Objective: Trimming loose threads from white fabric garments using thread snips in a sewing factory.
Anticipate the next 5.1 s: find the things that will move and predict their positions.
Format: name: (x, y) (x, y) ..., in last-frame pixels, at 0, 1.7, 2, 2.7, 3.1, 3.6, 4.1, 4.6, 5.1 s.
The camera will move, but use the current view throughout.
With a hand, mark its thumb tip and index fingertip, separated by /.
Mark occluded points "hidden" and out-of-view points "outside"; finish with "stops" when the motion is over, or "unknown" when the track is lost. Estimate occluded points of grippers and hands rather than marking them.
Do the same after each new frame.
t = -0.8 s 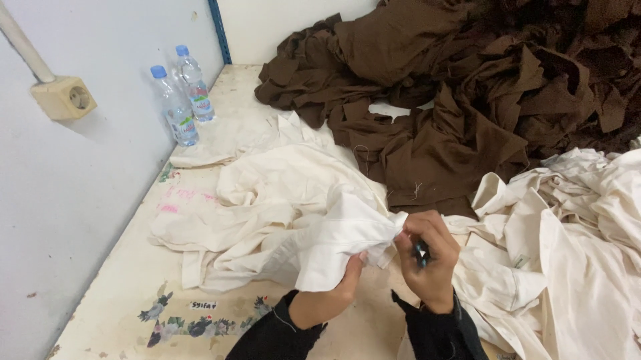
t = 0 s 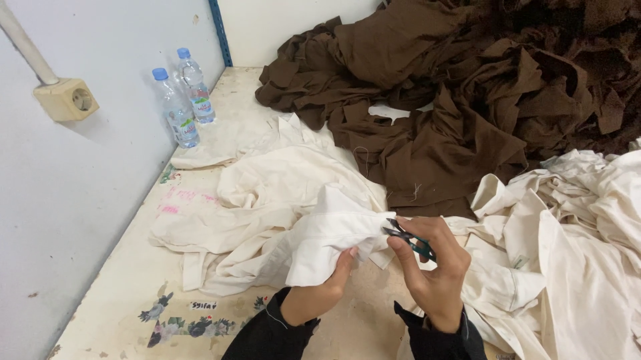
white garment: (306, 228) (303, 229) (301, 227) (297, 209) (307, 219) (315, 220) stops
black and teal thread snips: (411, 239) (399, 245) (422, 242) (430, 219) (402, 264) (416, 264) (415, 271) (409, 243) (405, 243)
left hand: (343, 259)/(351, 246) (339, 263)/(354, 254) (356, 249)/(360, 261) (289, 202)/(274, 180) (361, 250)/(367, 238) (379, 271)/(377, 244) (371, 269)/(374, 262) (377, 270)/(376, 249) (375, 271)/(374, 246)
right hand: (393, 236)/(401, 227) (383, 245)/(395, 231) (402, 248)/(414, 228) (408, 207)/(414, 205) (372, 251)/(382, 229) (383, 240)/(389, 230) (398, 235)/(399, 236) (397, 243)/(405, 228) (394, 241)/(399, 233)

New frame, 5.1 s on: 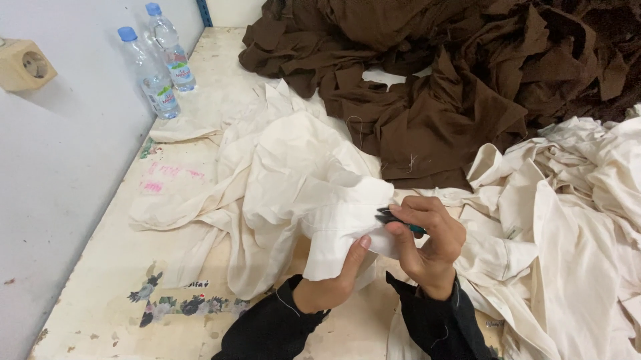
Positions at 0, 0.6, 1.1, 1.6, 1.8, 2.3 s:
black and teal thread snips: (402, 222) (422, 234) (395, 222) (397, 219) (392, 222) (413, 209)
left hand: (369, 250)/(368, 223) (370, 254)/(368, 237) (360, 247)/(359, 234) (367, 246)/(363, 217) (367, 241)/(372, 217) (358, 238)/(355, 214)
right hand: (390, 220)/(396, 211) (404, 221)/(397, 228) (385, 227)/(389, 210) (386, 222)/(393, 210) (381, 221)/(388, 210) (384, 204)/(396, 212)

